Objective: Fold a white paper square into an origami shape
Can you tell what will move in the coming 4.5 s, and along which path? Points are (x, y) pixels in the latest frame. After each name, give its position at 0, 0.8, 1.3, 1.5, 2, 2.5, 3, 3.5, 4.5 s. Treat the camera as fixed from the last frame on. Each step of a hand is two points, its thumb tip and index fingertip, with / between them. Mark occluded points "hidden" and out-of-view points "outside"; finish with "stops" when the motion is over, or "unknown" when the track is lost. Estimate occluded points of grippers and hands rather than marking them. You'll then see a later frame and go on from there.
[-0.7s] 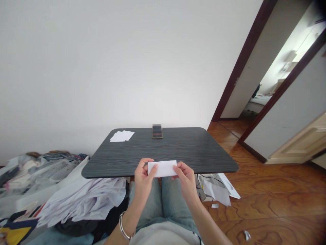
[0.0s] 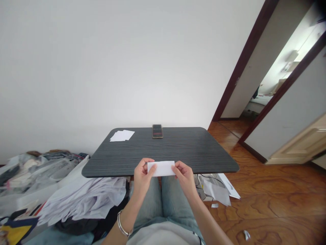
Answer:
left hand: (158, 165)/(153, 162) (158, 165)/(153, 163) (157, 164)/(153, 160) (158, 164)/(153, 162) (158, 164)/(153, 162) (158, 164)/(154, 163) (158, 164)/(153, 163) (158, 163)/(154, 163) (156, 160)/(158, 157)
right hand: (172, 166)/(174, 172) (175, 166)/(178, 173) (175, 165)/(178, 173) (175, 165)/(178, 172) (175, 165)/(178, 172) (174, 165)/(178, 172) (174, 165)/(178, 172) (173, 164)/(176, 171) (172, 163)/(172, 165)

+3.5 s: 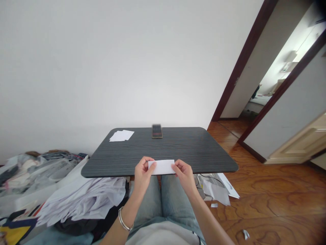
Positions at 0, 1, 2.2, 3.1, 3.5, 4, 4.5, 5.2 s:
left hand: (157, 162)/(154, 162) (155, 160)/(158, 157) (156, 157)/(155, 156) (157, 157)/(155, 154) (157, 157)/(152, 149) (157, 157)/(152, 147) (155, 157)/(151, 147) (154, 162)/(156, 161)
right hand: (172, 164)/(176, 171) (171, 162)/(171, 164) (176, 160)/(180, 165) (177, 160)/(182, 166) (177, 160)/(182, 166) (177, 161)/(182, 166) (177, 161)/(182, 166) (171, 163)/(171, 167)

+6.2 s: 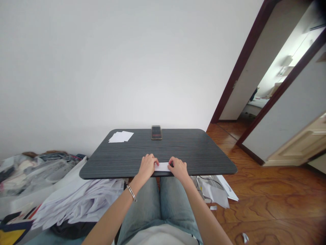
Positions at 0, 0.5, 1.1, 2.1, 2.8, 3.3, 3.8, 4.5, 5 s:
left hand: (155, 162)/(159, 166) (155, 169)/(161, 168) (157, 175)/(163, 170) (158, 179)/(162, 171) (157, 179)/(162, 171) (157, 179)/(162, 171) (154, 180)/(160, 172) (145, 178)/(154, 172) (146, 178)/(154, 172)
right hand: (170, 166)/(170, 164) (170, 165)/(169, 167) (170, 167)/(168, 168) (168, 172)/(164, 171) (172, 175)/(168, 173) (168, 177)/(164, 171) (167, 177)/(161, 172) (167, 177)/(163, 173) (171, 177)/(167, 173)

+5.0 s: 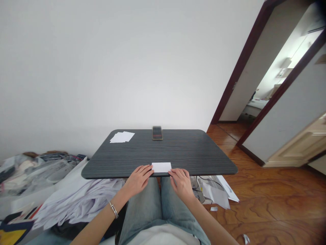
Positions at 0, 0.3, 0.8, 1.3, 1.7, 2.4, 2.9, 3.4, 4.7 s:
creased white paper square: (161, 167) (161, 166) (166, 171) (169, 168) (169, 171) (165, 169) (166, 170) (166, 171) (164, 168)
left hand: (147, 178)/(155, 172) (152, 178)/(157, 172) (154, 177)/(159, 175) (161, 169)/(160, 162) (168, 171)/(168, 174) (166, 169)/(164, 172) (166, 170)/(164, 174) (166, 176)/(164, 183) (165, 174)/(162, 182)
right hand: (173, 177)/(168, 173) (178, 175)/(173, 171) (177, 170)/(174, 181) (178, 169)/(178, 180) (175, 170)/(174, 175) (174, 171)/(177, 180) (167, 177)/(172, 183) (167, 177)/(171, 183) (166, 175)/(169, 180)

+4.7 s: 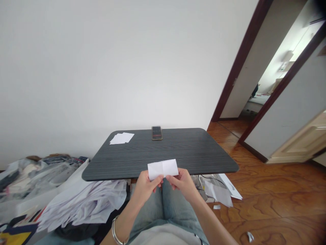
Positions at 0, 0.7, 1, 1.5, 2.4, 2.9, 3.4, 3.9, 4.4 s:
left hand: (164, 175)/(162, 183) (162, 174)/(160, 182) (165, 174)/(163, 178) (165, 172)/(163, 176) (158, 168)/(155, 163) (164, 171)/(159, 166) (162, 170)/(156, 165) (162, 169)/(158, 165) (166, 172)/(165, 172)
right hand: (165, 175)/(169, 180) (178, 170)/(182, 177) (173, 170)/(174, 179) (173, 169)/(173, 179) (172, 169)/(172, 176) (163, 172)/(168, 180) (172, 171)/(177, 177) (168, 172)/(170, 177) (167, 171)/(169, 176)

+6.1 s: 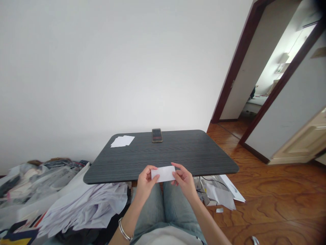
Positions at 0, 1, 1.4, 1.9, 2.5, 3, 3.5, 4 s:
right hand: (173, 172)/(171, 164) (173, 175)/(173, 167) (172, 174)/(170, 176) (173, 174)/(169, 171) (172, 172)/(172, 176) (172, 170)/(173, 175) (171, 170)/(173, 175) (170, 171)/(173, 177)

